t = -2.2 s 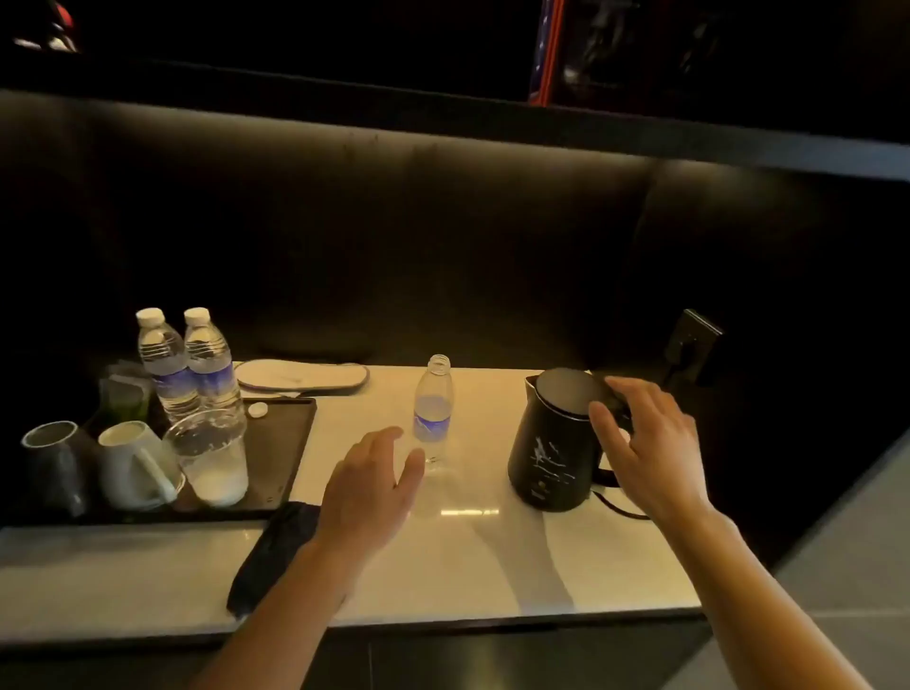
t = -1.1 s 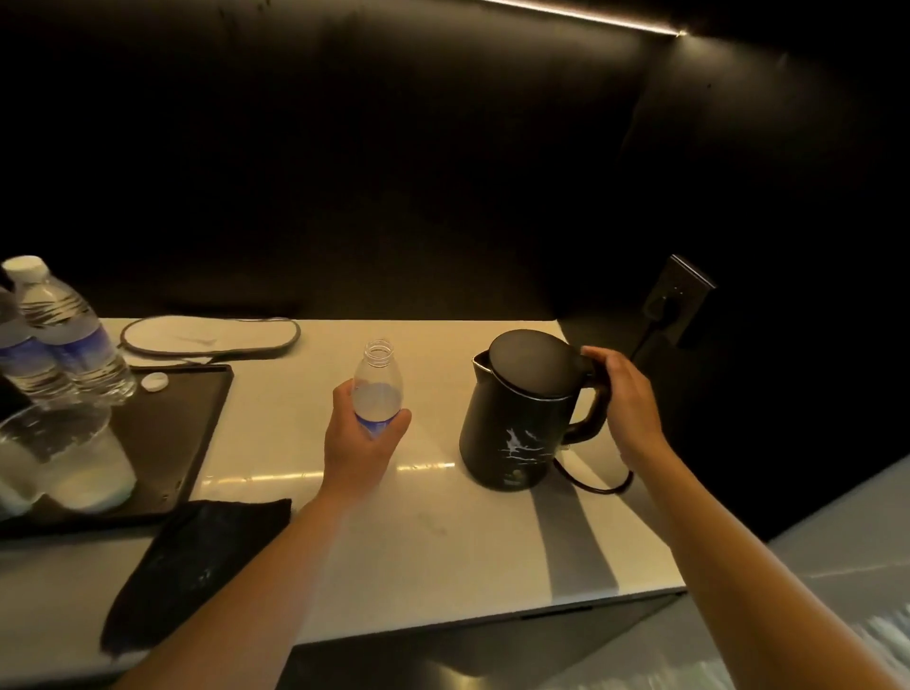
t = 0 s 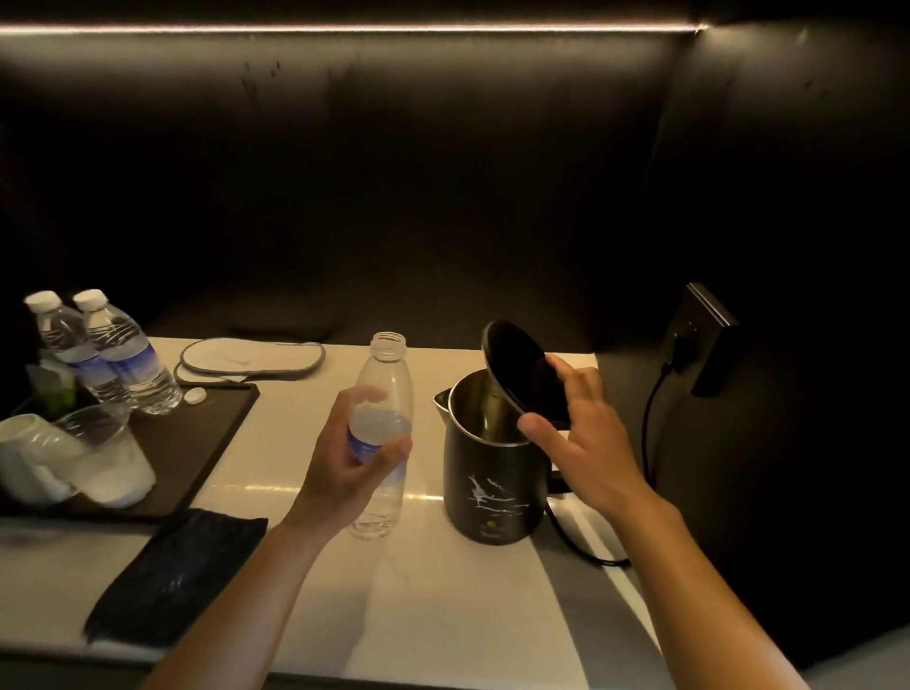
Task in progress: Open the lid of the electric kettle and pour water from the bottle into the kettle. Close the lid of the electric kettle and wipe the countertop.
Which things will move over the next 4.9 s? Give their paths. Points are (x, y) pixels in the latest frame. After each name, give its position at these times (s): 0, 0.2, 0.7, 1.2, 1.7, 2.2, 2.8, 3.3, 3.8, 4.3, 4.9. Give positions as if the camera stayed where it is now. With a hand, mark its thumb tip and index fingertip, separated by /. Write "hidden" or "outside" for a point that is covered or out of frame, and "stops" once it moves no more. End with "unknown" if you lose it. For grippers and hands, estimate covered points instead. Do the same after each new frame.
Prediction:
uncapped clear water bottle with blue label: (380, 437) (389, 431) (363, 406) (371, 394) (380, 376) (385, 375) (395, 368) (402, 372) (377, 394) (337, 405) (334, 419)
left hand: (408, 441)/(384, 391) (420, 437)/(405, 391) (410, 421)/(413, 369) (424, 420)/(423, 368) (432, 406)/(427, 355) (437, 402)/(426, 358) (443, 401)/(433, 358) (446, 406)/(432, 367) (417, 418)/(413, 368) (370, 406)/(335, 374) (368, 435)/(315, 399)
right hand: (518, 418)/(541, 359) (538, 405)/(551, 356) (567, 400)/(564, 357) stops

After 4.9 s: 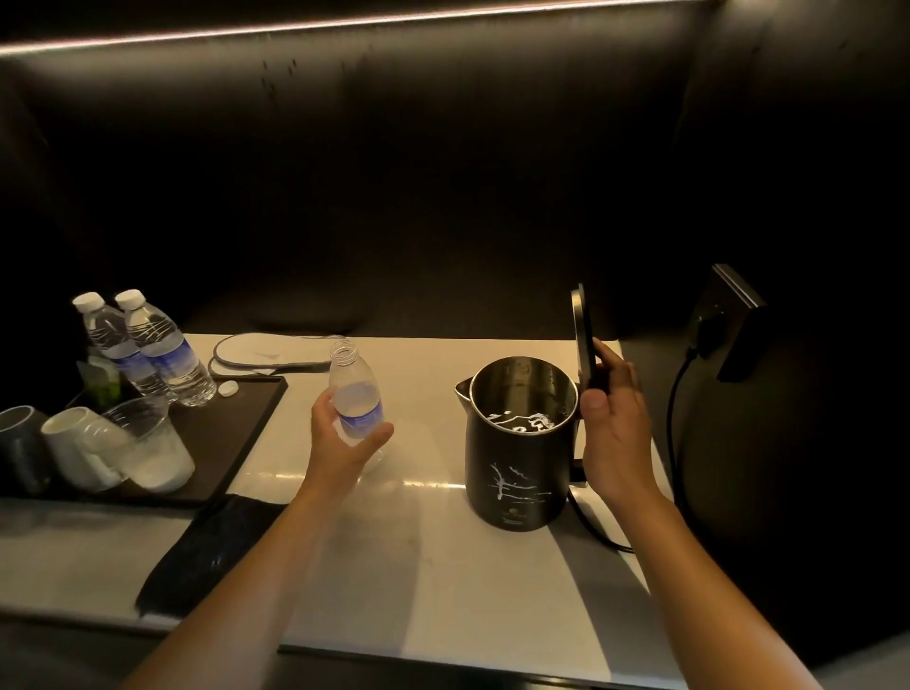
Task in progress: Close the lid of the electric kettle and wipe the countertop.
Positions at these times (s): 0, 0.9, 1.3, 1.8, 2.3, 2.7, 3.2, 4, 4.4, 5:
black cloth: (208, 555) (208, 555) (208, 555) (206, 562) (294, 563) (335, 504) (400, 492) (380, 460) (348, 447) (306, 459)
left hand: (391, 424)/(340, 389) (483, 422)/(489, 390) (418, 462)/(406, 425) (271, 533)/(259, 490) (342, 545)/(347, 520) (492, 448)/(464, 410) (454, 465)/(444, 445) (456, 425)/(461, 403) (455, 419)/(452, 387) (482, 439)/(457, 405)
right hand: (586, 387)/(585, 345) (527, 401)/(545, 343) (516, 416)/(543, 358) (495, 415)/(542, 357) (491, 411)/(551, 357) (492, 406)/(550, 364) (499, 407)/(547, 361) (521, 392)/(549, 359) (533, 389)/(547, 355) (539, 370)/(524, 351)

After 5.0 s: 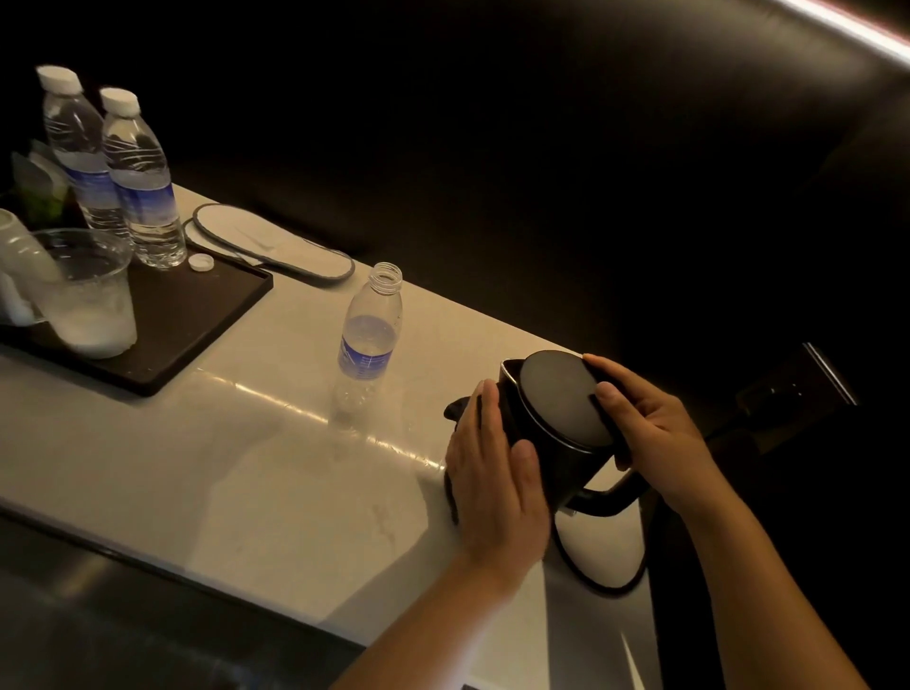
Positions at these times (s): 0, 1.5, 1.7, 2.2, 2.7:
black cloth: (466, 434) (474, 450) (478, 454) (468, 457) (359, 535)
left hand: (515, 435)/(493, 386) (483, 395)/(515, 405) (474, 405)/(497, 393) (457, 447)/(461, 416) (332, 461)/(353, 461)
right hand: (603, 384)/(585, 356) (604, 384)/(592, 365) (615, 393)/(606, 377) (623, 410)/(619, 386) (627, 410)/(625, 387)

